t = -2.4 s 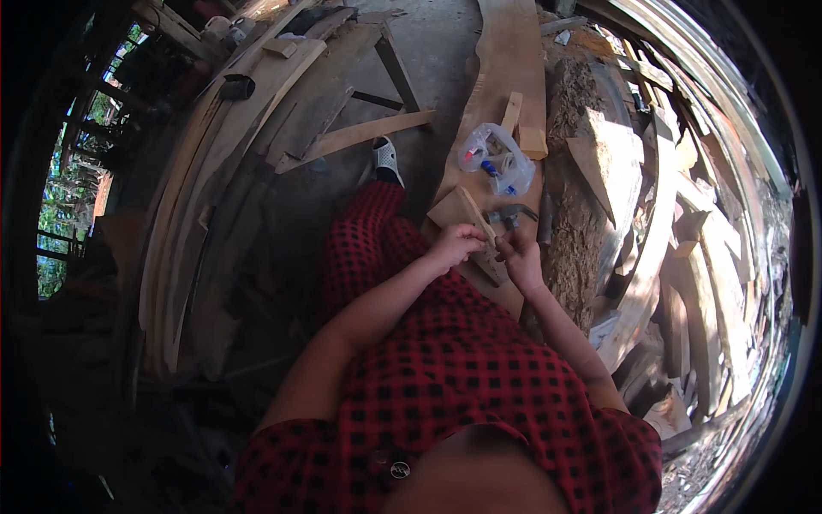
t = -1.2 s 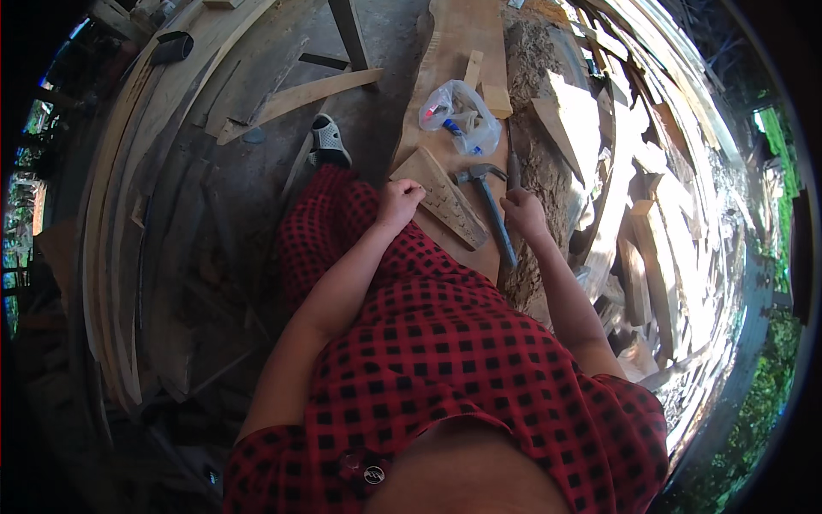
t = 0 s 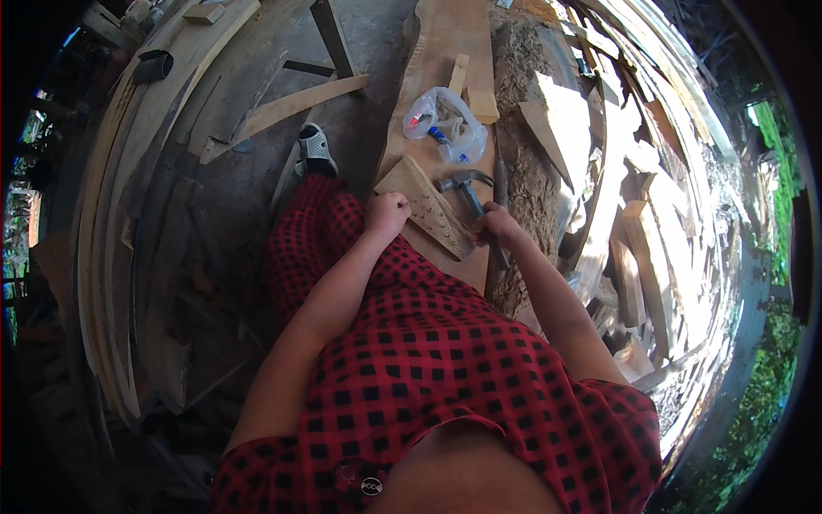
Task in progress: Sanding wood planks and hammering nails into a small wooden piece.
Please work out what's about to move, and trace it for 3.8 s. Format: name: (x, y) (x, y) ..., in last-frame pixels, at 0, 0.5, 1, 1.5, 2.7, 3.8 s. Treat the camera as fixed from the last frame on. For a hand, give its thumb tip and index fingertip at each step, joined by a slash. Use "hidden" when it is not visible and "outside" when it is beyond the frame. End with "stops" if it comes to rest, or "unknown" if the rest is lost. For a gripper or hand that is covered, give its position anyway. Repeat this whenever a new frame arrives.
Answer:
claw hammer with blue handle: (477, 207) (446, 198) (432, 203) (430, 210) (434, 191) (496, 232)
left hand: (406, 206)/(405, 205) (410, 209)/(408, 206) (412, 207)/(409, 204) (410, 210)/(407, 205) (391, 194)/(401, 194) (381, 188)/(392, 179)
right hand: (473, 225)/(477, 216) (464, 216)/(465, 206) (457, 225)/(461, 210) (456, 229)/(459, 213) (457, 218)/(457, 207) (496, 218)/(499, 208)

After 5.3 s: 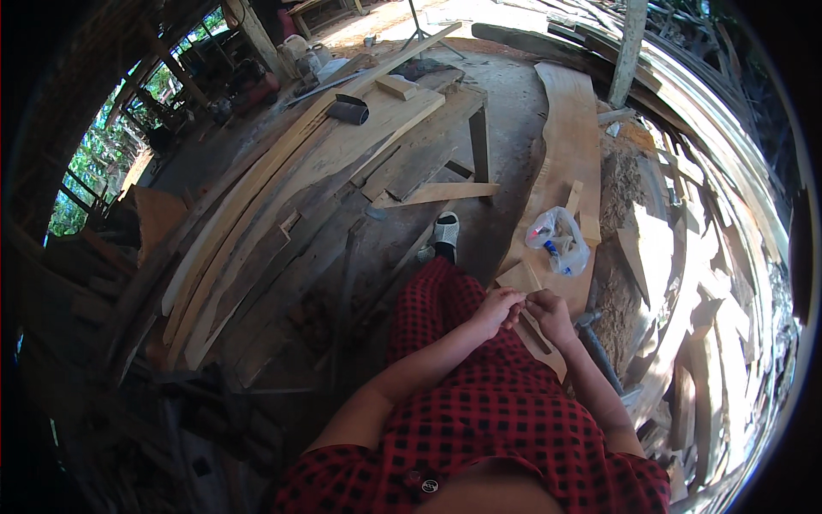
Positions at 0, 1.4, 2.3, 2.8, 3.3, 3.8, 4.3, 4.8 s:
claw hammer with blue handle: (595, 344) (593, 342) (594, 337) (593, 303) (562, 279) (555, 276) stops
left hand: (523, 295)/(522, 303) (512, 292)/(512, 294) (528, 285)/(524, 285) (531, 287)/(528, 286) (533, 291)/(531, 288) (533, 291)/(530, 291) (533, 290)/(531, 287) (511, 274)/(514, 272)
right hand: (529, 304)/(530, 300) (588, 358)/(597, 341) (587, 345)/(594, 338) (586, 318)/(585, 321) (556, 296)/(558, 290) (554, 294)/(555, 286) (555, 289)/(554, 284) (552, 290)/(552, 293)

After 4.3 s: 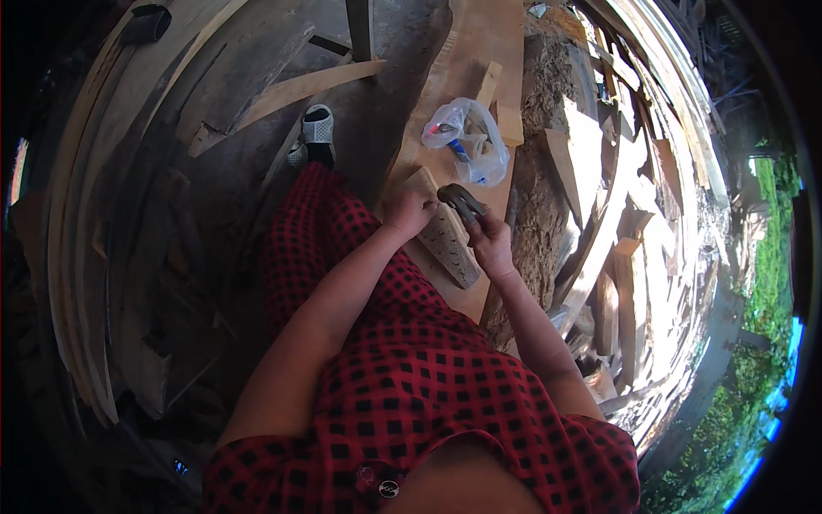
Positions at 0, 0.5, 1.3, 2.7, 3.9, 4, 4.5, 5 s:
claw hammer with blue handle: (465, 207) (460, 205) (509, 267) (521, 296) (507, 272) (507, 271) (511, 232) (458, 209)
left hand: (435, 206)/(432, 201) (404, 186)/(409, 183) (400, 213)/(411, 203) (427, 243)/(426, 238) (423, 202)/(418, 198) (426, 202)/(420, 198) (424, 205)/(420, 203) (426, 209)/(421, 205)
right hand: (466, 216)/(465, 207) (461, 213)/(461, 213) (504, 268)/(509, 260) (434, 243)/(439, 239) (497, 277)/(505, 268) (497, 277)/(506, 267) (496, 241)/(496, 236) (451, 221)/(459, 202)

